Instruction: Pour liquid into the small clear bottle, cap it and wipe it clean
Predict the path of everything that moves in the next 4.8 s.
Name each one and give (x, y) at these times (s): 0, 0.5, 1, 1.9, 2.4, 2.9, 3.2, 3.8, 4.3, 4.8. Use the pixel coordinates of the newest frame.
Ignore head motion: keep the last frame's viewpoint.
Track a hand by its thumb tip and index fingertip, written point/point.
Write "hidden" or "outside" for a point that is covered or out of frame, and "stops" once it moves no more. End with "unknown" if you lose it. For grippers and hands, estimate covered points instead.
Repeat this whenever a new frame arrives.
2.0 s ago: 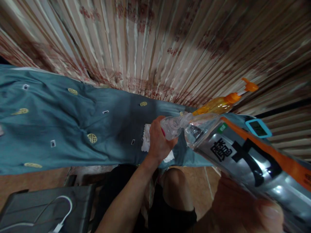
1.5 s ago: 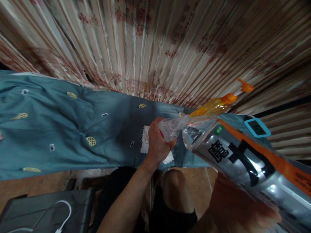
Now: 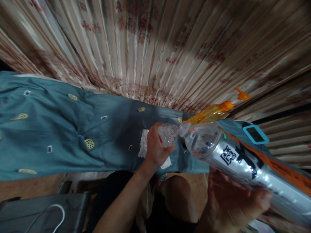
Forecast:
right hand: (265, 184)/(253, 159) (269, 187)/(257, 159) (272, 186)/(250, 162) (269, 183)/(268, 157) (268, 182)/(272, 158) unknown

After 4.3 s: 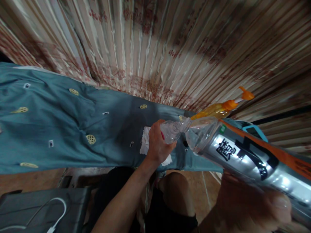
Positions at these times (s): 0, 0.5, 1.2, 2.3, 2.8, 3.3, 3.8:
right hand: (279, 184)/(280, 154) (273, 182)/(282, 154) unknown

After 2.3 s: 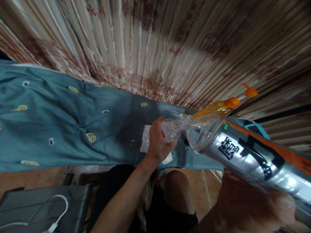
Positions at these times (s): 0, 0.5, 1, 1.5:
right hand: (272, 178)/(280, 150) (279, 185)/(285, 157) (275, 185)/(290, 160) (273, 183)/(289, 160)

